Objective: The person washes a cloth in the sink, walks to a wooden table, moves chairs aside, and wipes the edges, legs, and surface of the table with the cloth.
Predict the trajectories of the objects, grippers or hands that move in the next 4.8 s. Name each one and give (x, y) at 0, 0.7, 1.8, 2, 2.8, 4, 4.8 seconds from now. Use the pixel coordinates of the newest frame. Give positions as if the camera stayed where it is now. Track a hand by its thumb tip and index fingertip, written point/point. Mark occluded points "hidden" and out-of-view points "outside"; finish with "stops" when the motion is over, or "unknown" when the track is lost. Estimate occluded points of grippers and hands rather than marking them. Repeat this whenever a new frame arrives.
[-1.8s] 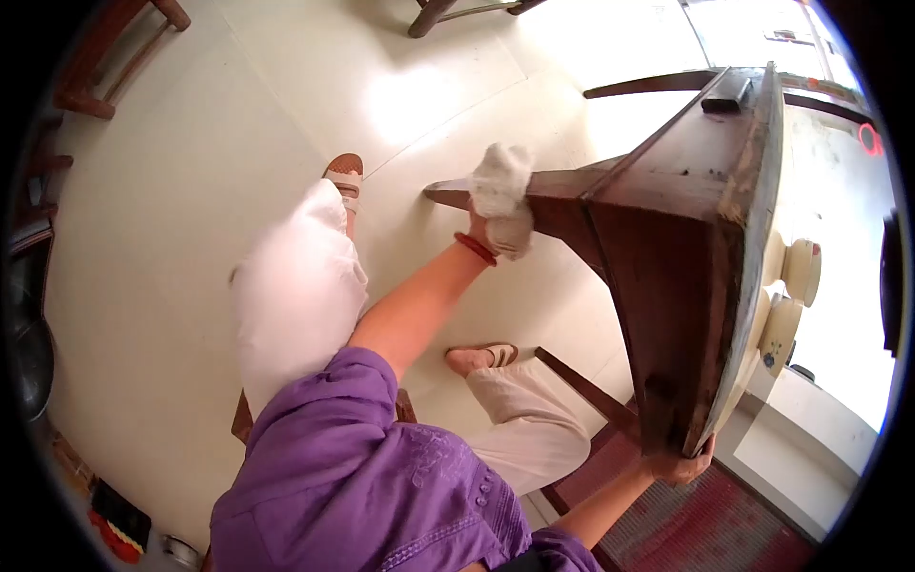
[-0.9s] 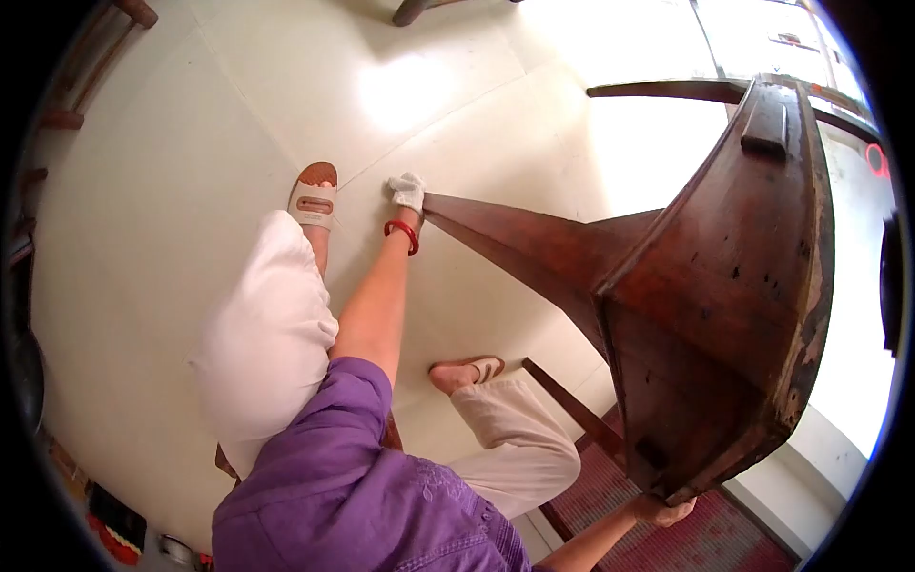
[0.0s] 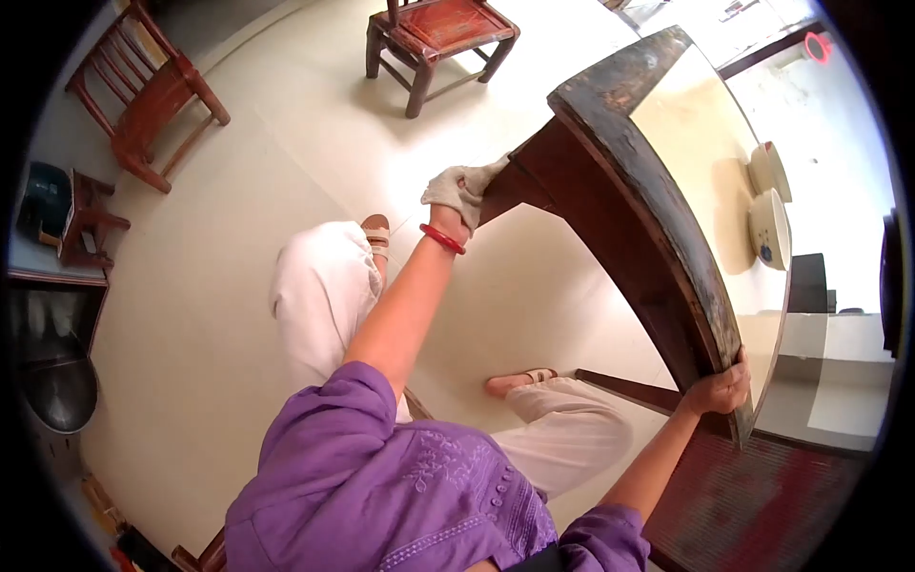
beige cleaning cloth: (460, 186) hidden (559, 180) (562, 164) (620, 173) (696, 271) (719, 330)
left hand: (463, 168)/(472, 169) (457, 226)/(455, 228) (570, 196)/(559, 175) (592, 180)/(582, 166) (636, 218)/(640, 208) (682, 316)/(695, 323) (699, 359)/(718, 356)
right hand: (746, 365)/(745, 347) (744, 365)/(743, 349) (745, 365)/(742, 350) (746, 364)/(744, 351) (748, 367)/(746, 355) (745, 367)/(744, 357) (725, 375)/(739, 373)

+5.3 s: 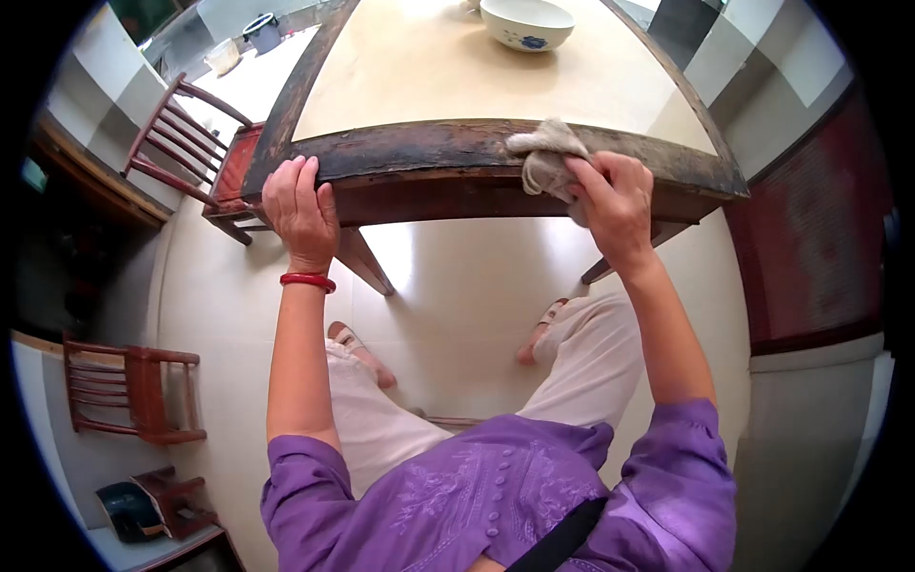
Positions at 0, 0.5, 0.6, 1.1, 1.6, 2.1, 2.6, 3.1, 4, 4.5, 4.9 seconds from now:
beige cleaning cloth: (550, 160) (499, 156) (556, 157) (608, 162) (667, 176) (705, 187) (709, 187) (709, 190) (708, 158) (700, 157) (625, 148)
right hand: (572, 182)/(569, 165) (528, 181)/(520, 166) (577, 183)/(577, 172) (623, 183)/(629, 173) (676, 189)/(682, 178) (714, 193)/(717, 187) (716, 196)/(724, 188) (720, 192)/(723, 187) (721, 163)/(712, 167) (719, 164)/(712, 166) (658, 141)/(648, 143)

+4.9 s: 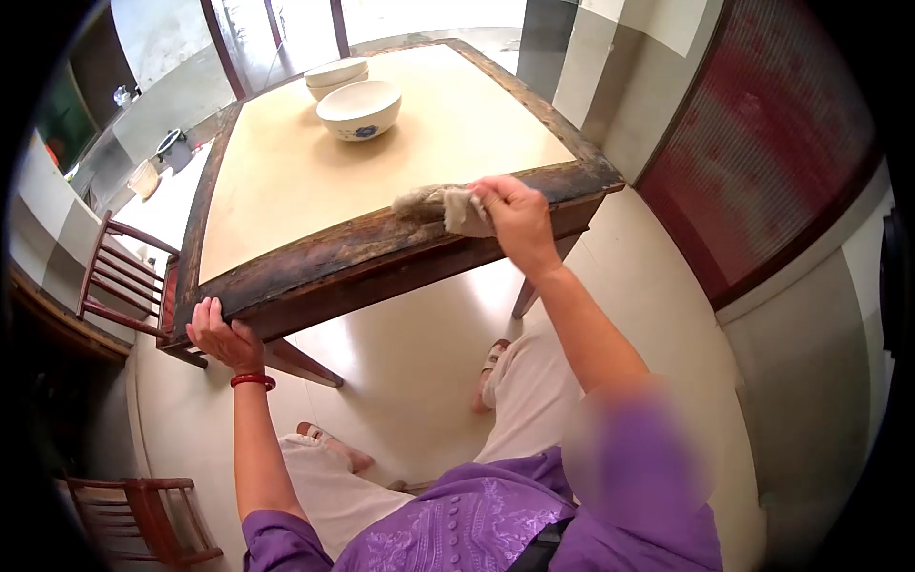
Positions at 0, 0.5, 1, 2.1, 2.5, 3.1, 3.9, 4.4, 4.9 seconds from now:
beige cleaning cloth: (450, 207) (545, 168) (441, 201) (499, 197) (518, 187) (385, 224) (251, 297) (181, 325) (175, 320)
left hand: (231, 318)/(215, 297) (231, 318)/(213, 297) (231, 316)/(216, 295) (232, 318)/(216, 296) (232, 317)/(215, 296) (235, 315)/(215, 298) (221, 342)/(200, 330) (245, 346)/(215, 346) (245, 348)/(212, 347)
right hand: (479, 186)/(473, 191) (563, 123)/(551, 124) (445, 210)/(456, 209) (523, 195)/(529, 201) (523, 183)/(536, 192) (394, 222)/(412, 225) (261, 298)/(264, 289) (179, 324)/(184, 317) (173, 316)/(178, 308)

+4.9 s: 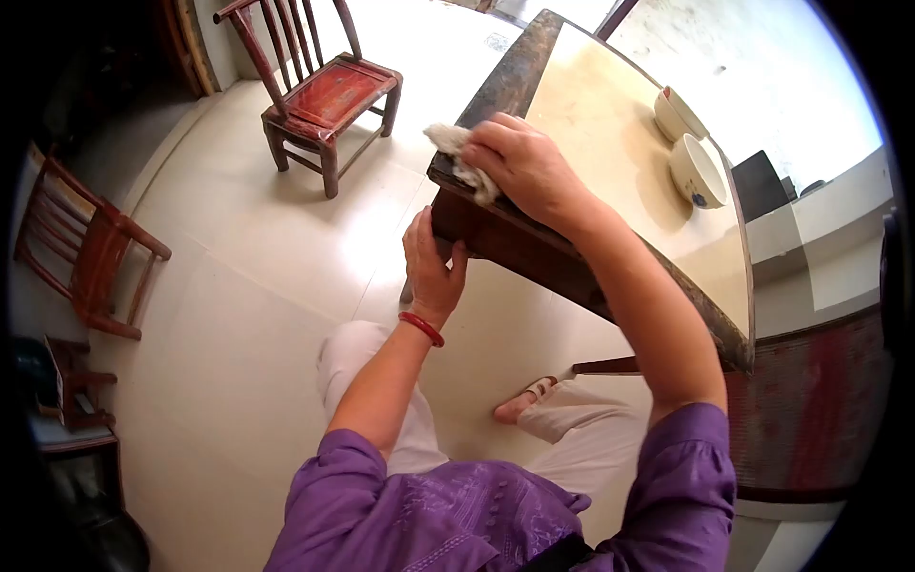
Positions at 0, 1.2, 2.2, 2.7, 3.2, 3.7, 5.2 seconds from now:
beige cleaning cloth: (463, 157) (521, 205) (550, 222) (639, 257) (573, 195) (455, 161) (507, 183)
right hand: (473, 152)/(481, 150) (525, 191)/(534, 191) (555, 188)/(557, 214) (692, 218)/(640, 207) (606, 160)/(587, 142) (475, 174)/(463, 158) (532, 200)/(529, 186)

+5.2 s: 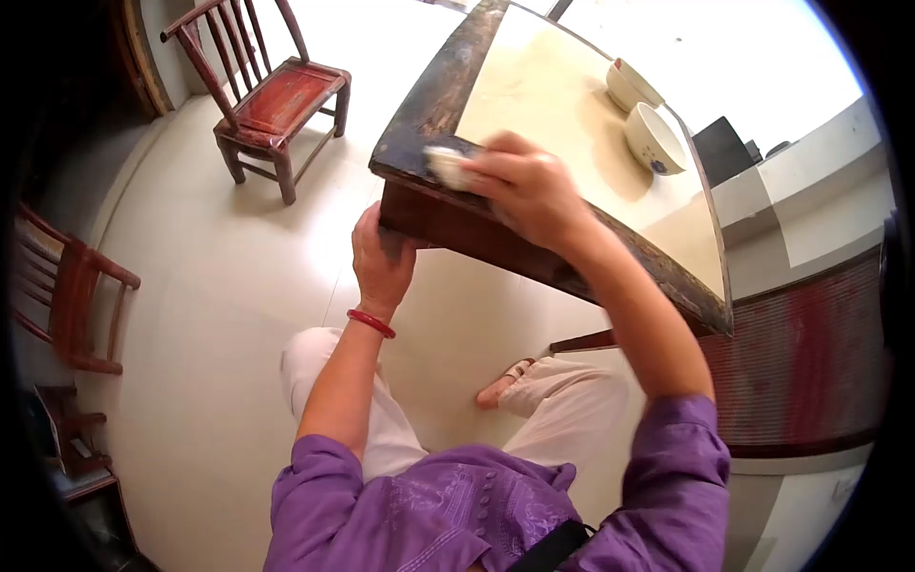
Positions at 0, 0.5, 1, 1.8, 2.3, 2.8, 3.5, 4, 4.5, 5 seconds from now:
beige cleaning cloth: (448, 166) (489, 166) (587, 216) (679, 287) (701, 299) (691, 273) (700, 295) (726, 313) (729, 302) (733, 305)
left hand: (405, 239)/(380, 205) (404, 240)/(379, 204) (410, 245)/(383, 209) (488, 213)/(517, 187) (484, 210)/(516, 188) (489, 209)/(518, 186) (490, 209)/(522, 188) (488, 213)/(523, 189) stops
right hand: (474, 180)/(471, 166) (512, 177)/(508, 169) (599, 242)/(603, 225) (641, 268)/(651, 258) (674, 281)/(681, 275) (670, 284)/(684, 272) (698, 315)/(699, 298) (726, 332)/(727, 314) (736, 318)/(732, 304) (738, 330)/(735, 307)

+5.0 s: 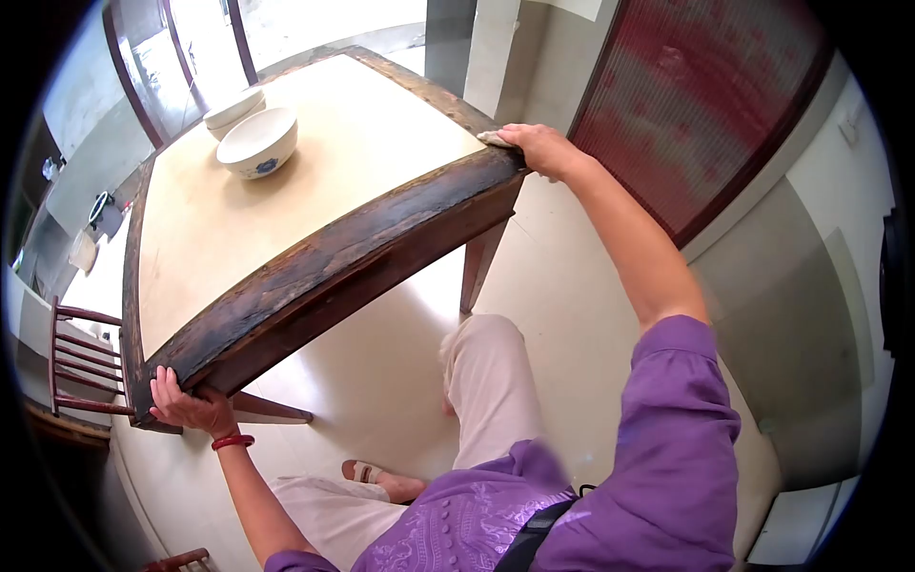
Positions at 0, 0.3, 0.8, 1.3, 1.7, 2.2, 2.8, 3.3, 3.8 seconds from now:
beige cleaning cloth: (496, 139) (518, 160) (512, 158) (463, 186) (457, 178) (462, 177) (367, 229) (422, 258) (452, 147)
right hand: (530, 153)/(505, 137) (548, 170)/(520, 154) (537, 163)/(518, 149) (503, 202)/(463, 183) (485, 185)/(461, 176) (490, 184)/(467, 171) (399, 233)/(379, 227) (437, 238)/(412, 215) (492, 103)/(457, 99)

